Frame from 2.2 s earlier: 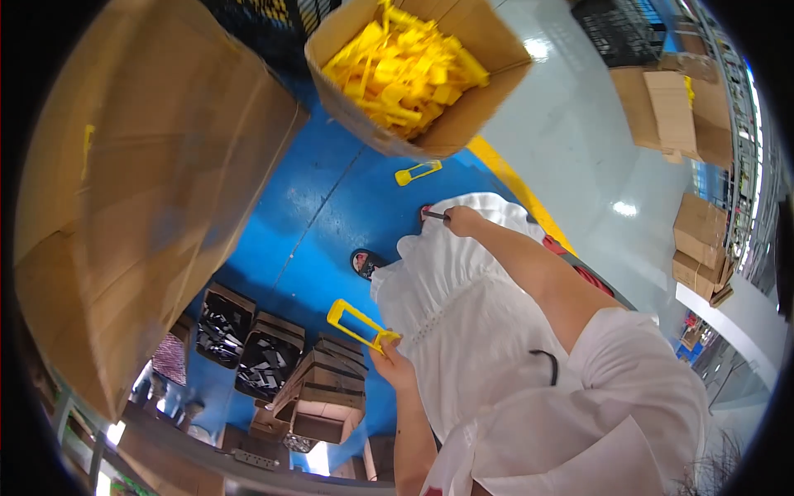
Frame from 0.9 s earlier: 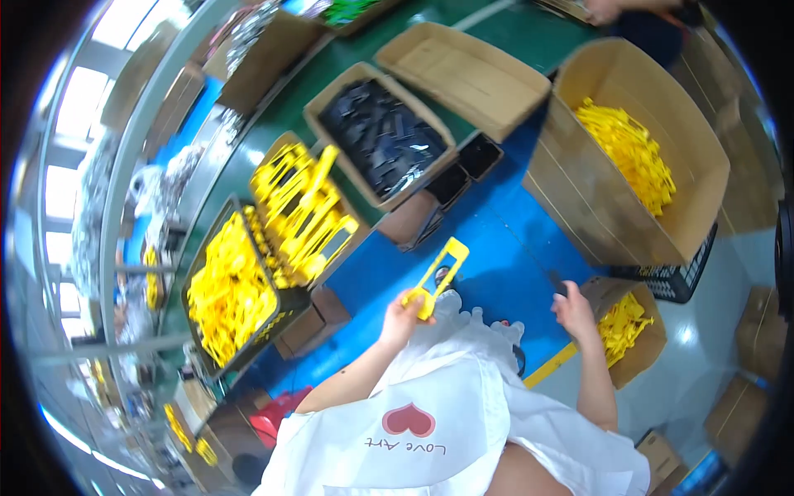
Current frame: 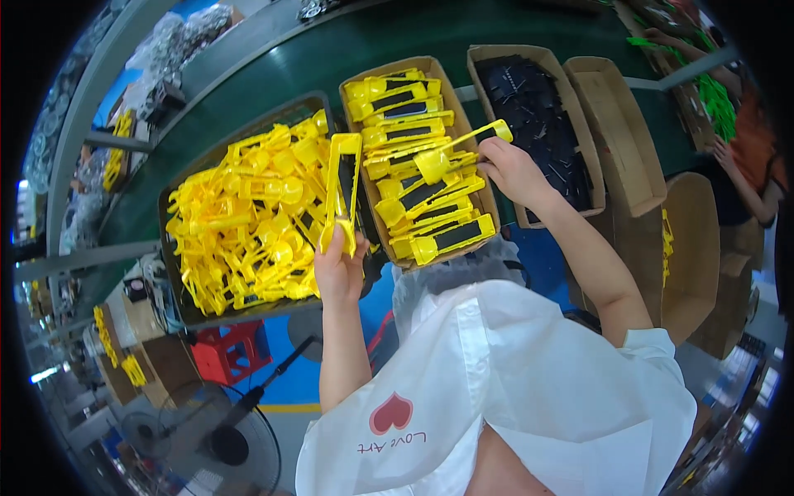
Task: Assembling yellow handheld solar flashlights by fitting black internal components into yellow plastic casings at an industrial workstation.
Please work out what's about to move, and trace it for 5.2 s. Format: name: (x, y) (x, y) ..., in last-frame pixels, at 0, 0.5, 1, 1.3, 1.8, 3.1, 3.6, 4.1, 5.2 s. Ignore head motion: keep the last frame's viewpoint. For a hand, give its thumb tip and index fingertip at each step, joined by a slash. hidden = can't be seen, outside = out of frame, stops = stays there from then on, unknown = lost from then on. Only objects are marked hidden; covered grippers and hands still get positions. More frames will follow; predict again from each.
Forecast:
yellow flashlight casing: (342, 192) (385, 205) (434, 228) (433, 224) (444, 215) (395, 89) stops
black solar panel: (495, 250) (442, 205) (446, 221) (442, 218) (449, 219) (401, 88) stops
yellow flashlight casing: (460, 148) (460, 148) (460, 148) (460, 148) (460, 148) (402, 189) (371, 156) (496, 172) (459, 135)
left hand: (334, 228)/(341, 219) (374, 232)/(373, 221) (408, 240)/(408, 232) (410, 235)/(409, 229) (437, 232)/(414, 235) (382, 214)/(383, 187) (369, 191)/(369, 185) (478, 191)/(483, 188) (456, 166)/(456, 151)
right hand: (479, 166)/(479, 158) (452, 200)/(454, 195) (460, 216)/(468, 215) (450, 212)/(462, 206) (460, 216)/(469, 198) (534, 179)/(537, 177) (534, 173)/(541, 173) (508, 214)/(516, 209) (497, 263)/(494, 259)

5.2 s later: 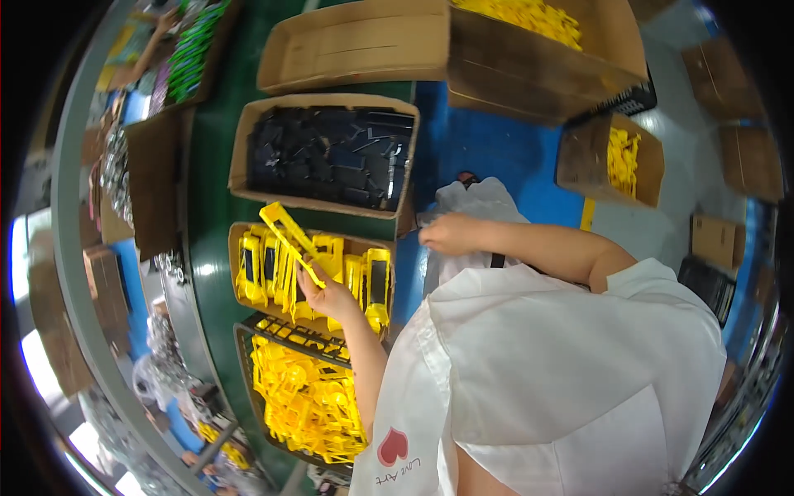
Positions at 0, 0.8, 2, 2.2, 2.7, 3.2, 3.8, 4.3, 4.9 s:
yellow flashlight casing: (294, 244) (290, 289) (306, 240) (312, 233) (296, 241) (295, 300) (299, 367) (313, 345) (335, 325)
black solar panel: hidden hidden hidden hidden hidden (302, 284) (324, 323) (331, 336) (334, 316)
shallow cardboard tray: hidden (388, 207) (531, 189) (624, 190) outside outside outside stops
shallow cardboard tray with printing: hidden (393, 184) (516, 126) (646, 96) hidden outside outside stops
left hand: (316, 263)/(305, 254) (303, 282)/(287, 284) (321, 258)/(309, 252) (323, 252)/(308, 244) (311, 259)/(301, 250) (311, 327)/(310, 305) (322, 390)/(321, 366) (332, 364)/(328, 351) (344, 341)/(343, 334)
right hand: (433, 244)/(430, 243) (396, 219)/(411, 215) (597, 194)/(603, 185) (710, 236)/(710, 234) (629, 2)/outside outside (332, 317)/(330, 306) (334, 319)/(340, 312) (335, 307)/(345, 291)

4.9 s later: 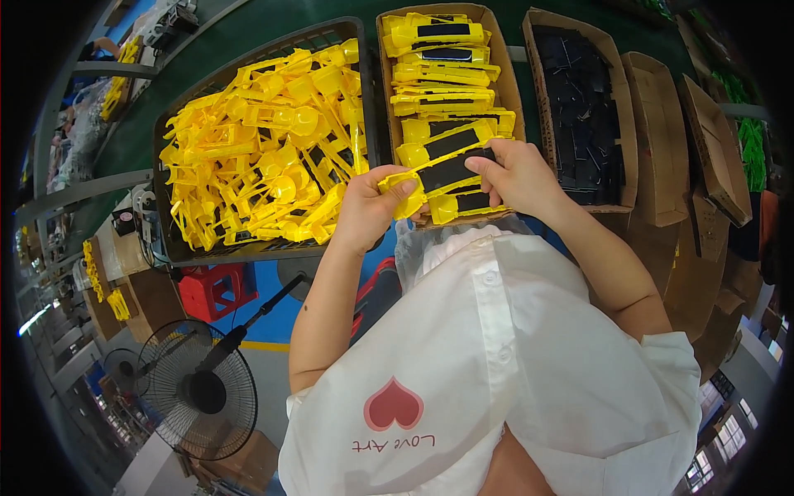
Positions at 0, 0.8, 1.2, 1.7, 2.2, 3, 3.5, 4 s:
yellow flashlight casing: (443, 171) (474, 164) (448, 131) stops
black solar panel: (455, 167) (483, 163) (453, 130) stops
yellow flashlight casing: hidden hidden hidden hidden hidden (367, 113) (462, 139) (458, 179)
black solar panel: hidden hidden hidden hidden hidden hidden (512, 165) (478, 177)
left hand: (412, 184)/(414, 177) (465, 165)/(454, 152) (458, 207)/(461, 152) (435, 159)/(426, 126) (338, 153)/(330, 151) (346, 151)/(346, 137) (422, 153)/(431, 149) (426, 184)/(431, 176)
right hand: (468, 166)/(481, 171) (479, 184)/(500, 153) (481, 209)/(490, 199) (568, 151)/(586, 151) (582, 153)/(591, 148) (590, 151)/(594, 155) (527, 167)/(534, 175) (500, 173)/(502, 179)

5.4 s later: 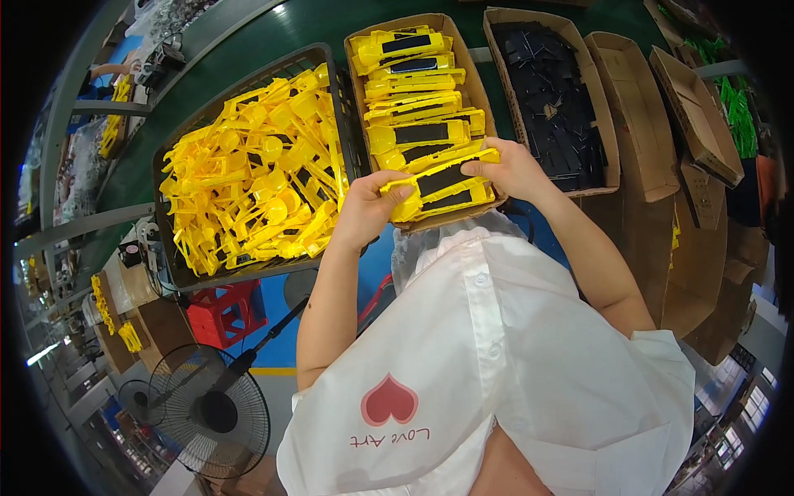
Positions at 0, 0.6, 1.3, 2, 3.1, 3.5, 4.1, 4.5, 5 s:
yellow flashlight casing: (438, 181) (446, 134) (398, 56) (406, 68) stops
black solar panel: (448, 176) (455, 130) (403, 57) (411, 67) stops
yellow flashlight casing: hidden hidden hidden (305, 191) (433, 175) (434, 177) (448, 165) (388, 161) (377, 170)
black solar panel: hidden hidden (561, 147) hidden (450, 187) (444, 173) (455, 163) (423, 162) (368, 161)
left hand: (411, 191)/(409, 180) (446, 130)/(439, 115) (424, 77)/(429, 60) (289, 191)/(285, 176) (402, 189)/(404, 184) (407, 186)/(410, 183) (446, 183)/(428, 178) (394, 141)/(400, 153) (367, 144)/(381, 169)
right hand: (462, 170)/(475, 156) (481, 144)/(479, 136) (553, 162)/(570, 162) (569, 146)/(574, 152) (467, 182)/(478, 187) (456, 169)/(466, 174) (464, 164)/(478, 157) (486, 110)/(463, 119) (441, 226)/(447, 218)

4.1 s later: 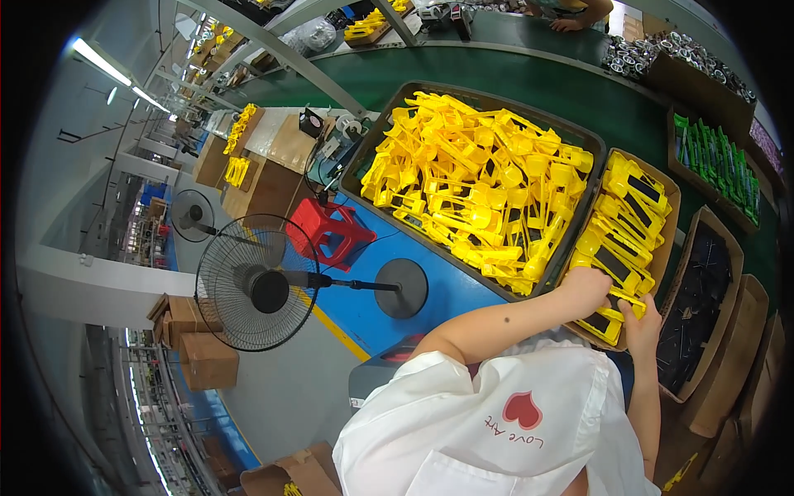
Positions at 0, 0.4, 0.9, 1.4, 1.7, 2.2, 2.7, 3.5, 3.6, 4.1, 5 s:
yellow flashlight casing: (613, 298) (592, 261) (590, 263) (635, 243) (642, 256) (612, 253) stops
black solar panel: (617, 300) (607, 282) (591, 252) (638, 238) (645, 248) (618, 256) stops
yellow flashlight casing: hidden hidden hidden hidden hidden hidden (544, 150) (607, 265) (616, 279) (610, 233) (649, 279)
black solar panel: hidden hidden hidden hidden hidden hidden hidden hidden (687, 337) (665, 312) (649, 301)
left hand: (602, 307)/(595, 294) (606, 254)/(603, 265) (600, 243)/(594, 265) (646, 225)/(644, 249) (647, 228)/(652, 258) (615, 289)/(627, 262) (526, 163)/(527, 146) (561, 235)/(571, 242) (572, 248)/(581, 255) (584, 250)/(572, 241) (622, 292)/(628, 285)
right hand: (622, 306)/(632, 309) (668, 286)/(652, 279) (587, 331)/(593, 329) (658, 350)/(660, 354) (648, 338)/(647, 339) (652, 356)/(671, 345) (659, 353)/(660, 356) (677, 350)/(679, 356) (684, 343)/(682, 350) (653, 316)/(640, 319) (642, 292)/(640, 279)

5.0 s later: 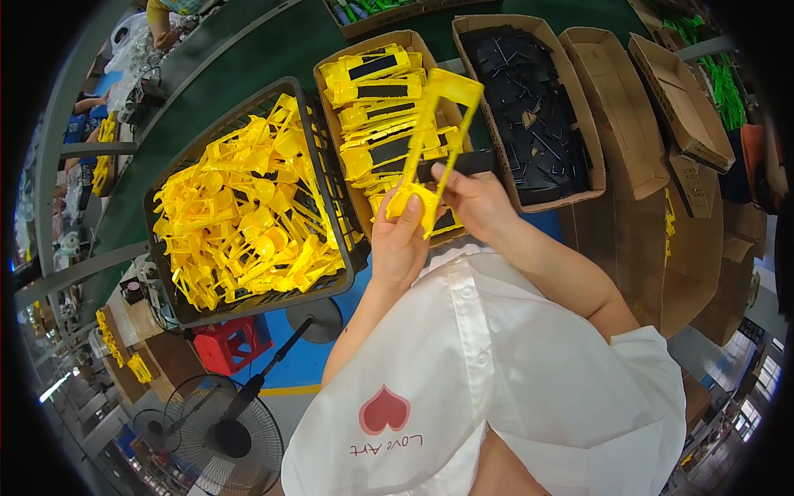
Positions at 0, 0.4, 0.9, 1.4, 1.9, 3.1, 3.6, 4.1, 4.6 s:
yellow flashlight casing: (434, 149) (414, 174) (424, 200) (432, 194) (450, 167) (372, 85) stops
black solar panel: (457, 166) (470, 184) (440, 191) (441, 191) hidden (377, 84) stops
yellow flashlight casing: hidden hidden hidden hidden hidden (295, 223) (242, 184) (412, 163) (398, 135)
black solar panel: hidden hidden hidden hidden hidden hidden (460, 161) (443, 175) (437, 172)
left hand: (411, 197)/(415, 180) (384, 195)/(381, 184) (394, 200)/(400, 193) (404, 206)/(402, 193) (451, 176)/(433, 180) (277, 223)/(280, 208) (233, 208)/(243, 207) (395, 195)/(405, 183) (414, 178)/(403, 169)
right hand: (440, 166)/(430, 155) (487, 179)/(488, 186) (453, 186)/(459, 190) (458, 181)/(477, 173) (457, 173)/(483, 161) (537, 142)/(537, 149) (476, 168)/(483, 169) (466, 175)/(467, 181) (457, 175)/(457, 177)

